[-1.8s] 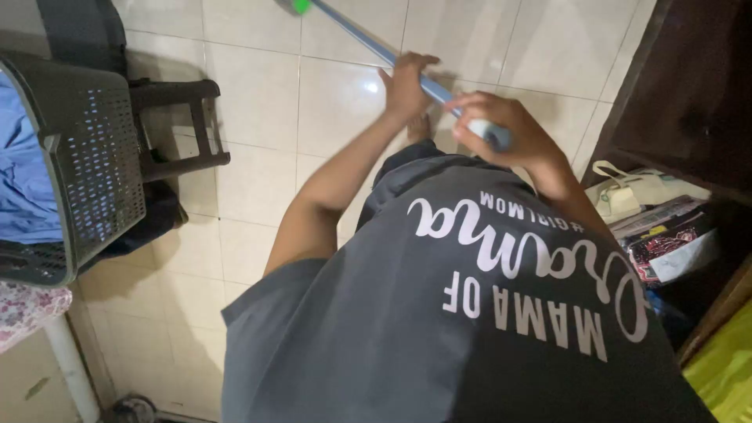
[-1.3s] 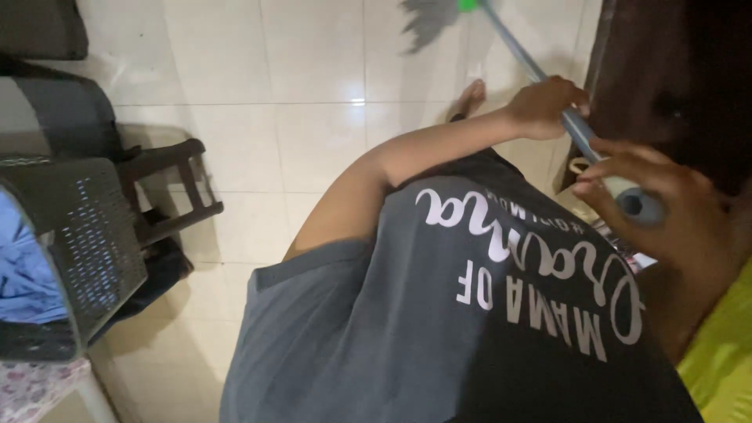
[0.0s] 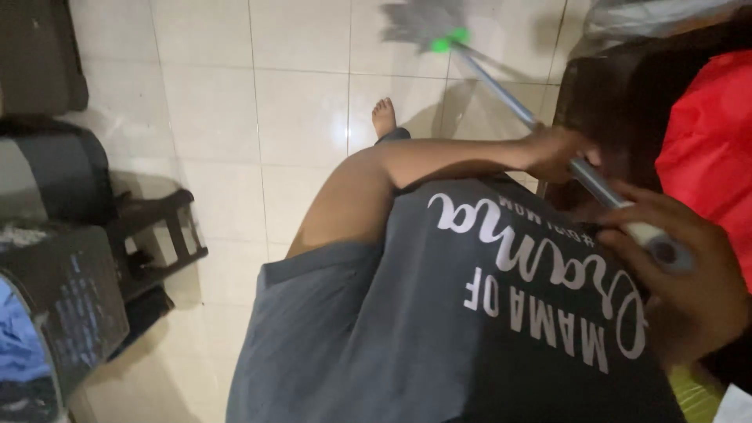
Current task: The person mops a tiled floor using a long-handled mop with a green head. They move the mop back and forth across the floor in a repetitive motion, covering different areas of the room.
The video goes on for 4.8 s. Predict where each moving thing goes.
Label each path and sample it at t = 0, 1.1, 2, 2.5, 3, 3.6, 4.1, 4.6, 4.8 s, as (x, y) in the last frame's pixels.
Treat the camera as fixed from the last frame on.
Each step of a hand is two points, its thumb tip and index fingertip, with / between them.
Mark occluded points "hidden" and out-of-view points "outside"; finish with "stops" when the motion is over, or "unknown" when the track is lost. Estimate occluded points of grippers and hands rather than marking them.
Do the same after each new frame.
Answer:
long-handled mop with green head and grey strings: (519, 110) (308, 64) (447, 262) (271, 241) (357, 350) (345, 389) (352, 367) outside outside
left hand: (579, 157)/(589, 164) (374, 105)/(381, 87) (492, 282)/(500, 281) (335, 238)/(330, 218) (407, 356)/(425, 362) (395, 383)/(405, 382) (397, 350)/(399, 336) outside outside
right hand: (603, 229)/(592, 216) (383, 159)/(380, 151) (460, 365)/(460, 358) (327, 323)/(329, 318) outside outside outside outside outside

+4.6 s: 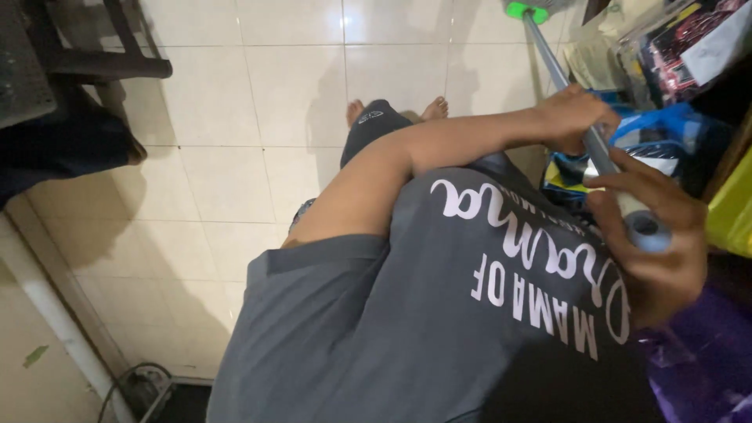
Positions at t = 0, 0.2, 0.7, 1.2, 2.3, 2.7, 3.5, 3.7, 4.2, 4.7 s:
long-handled mop with green head and grey strings: (557, 76) (499, 85) (259, 110) (416, 148) outside outside outside outside outside outside
left hand: (588, 138)/(598, 142) (547, 137)/(552, 136) (337, 126)/(348, 106) (471, 205)/(477, 203) (544, 7)/(559, 1) outside outside outside outside outside
right hand: (596, 193)/(589, 183) (542, 214)/(538, 201) (333, 179)/(330, 173) (399, 289)/(415, 253) (589, 30)/(584, 10) outside outside outside outside outside

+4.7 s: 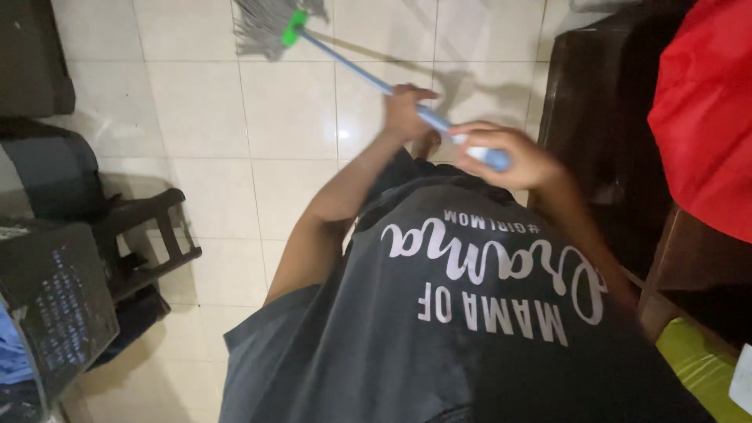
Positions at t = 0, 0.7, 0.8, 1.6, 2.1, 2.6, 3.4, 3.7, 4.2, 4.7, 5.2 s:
long-handled mop with green head and grey strings: (370, 79) (548, 89) (494, 77) (300, 114) (438, 179) (380, 259) (451, 375) (347, 395) (285, 387) outside (314, 406)
left hand: (440, 123)/(439, 98) (569, 147)/(574, 145) (529, 134)/(531, 135) (393, 164)/(393, 131) (445, 223)/(457, 220) (424, 266)/(421, 239) (482, 379)/(495, 377) (399, 381)/(405, 376) (349, 379)/(356, 364) outside (374, 402)/(374, 377)
right hand: (460, 169)/(455, 160) (549, 194)/(551, 185) (525, 193)/(528, 186) (359, 216)/(357, 209) (383, 274)/(397, 269) (410, 361)/(415, 356) outside outside outside outside outside

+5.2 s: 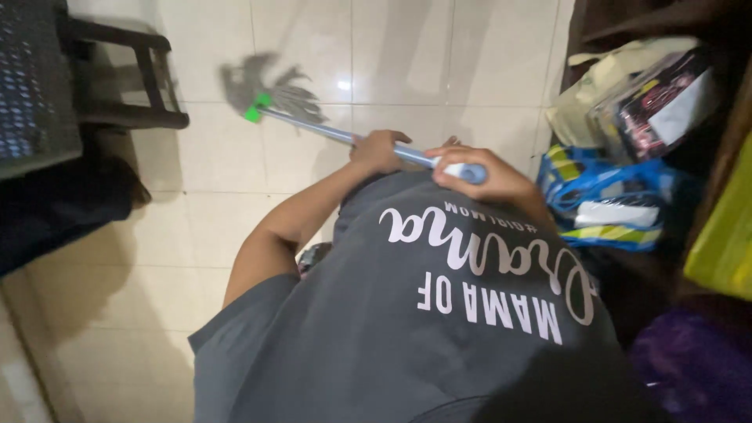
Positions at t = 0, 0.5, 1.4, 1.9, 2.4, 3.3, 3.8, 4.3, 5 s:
long-handled mop with green head and grey strings: (341, 135) (583, 116) outside outside outside outside outside outside outside
left hand: (416, 165)/(413, 144) (631, 168)/(653, 157) (444, 27)/(449, 3) outside outside outside outside outside (473, 36)/(480, 28)
right hand: (442, 182)/(436, 178) (721, 209)/(714, 202) (520, 32)/(517, 28) outside outside outside outside outside (507, 46)/(501, 33)

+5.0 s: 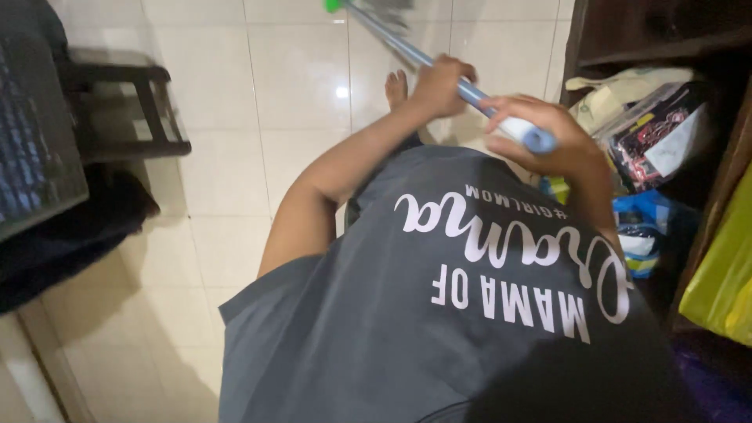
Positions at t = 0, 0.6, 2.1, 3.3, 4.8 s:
long-handled mop with green head and grey strings: (417, 56) (506, 220) (426, 269) (543, 204) outside
left hand: (464, 94)/(471, 86) (533, 246)/(536, 247) (466, 293)/(471, 297) (557, 233)/(562, 234) (524, 19)/(532, 9)
right hand: (491, 144)/(486, 128) (517, 336)/(522, 321) (411, 381)/(416, 371) (569, 326)/(565, 320) (550, 4)/(546, 0)

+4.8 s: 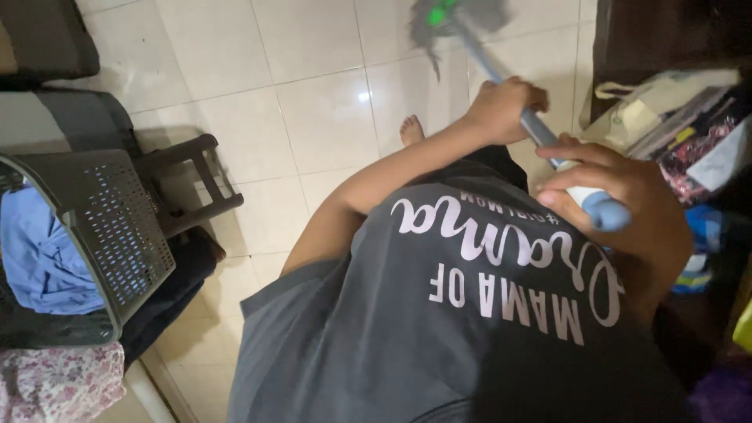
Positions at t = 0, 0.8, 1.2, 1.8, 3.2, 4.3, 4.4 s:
long-handled mop with green head and grey strings: (493, 75) outside outside outside (423, 179) (380, 312) (363, 308)
left hand: (532, 121)/(539, 113) outside outside (402, 22)/outside (456, 178)/(462, 162) (432, 299)/(440, 287) (407, 296)/(418, 277)
right hand: (542, 195)/(539, 187) outside outside (447, 42)/(447, 40) (500, 272)/(499, 265) (443, 412)/(442, 403) (425, 400)/(424, 395)

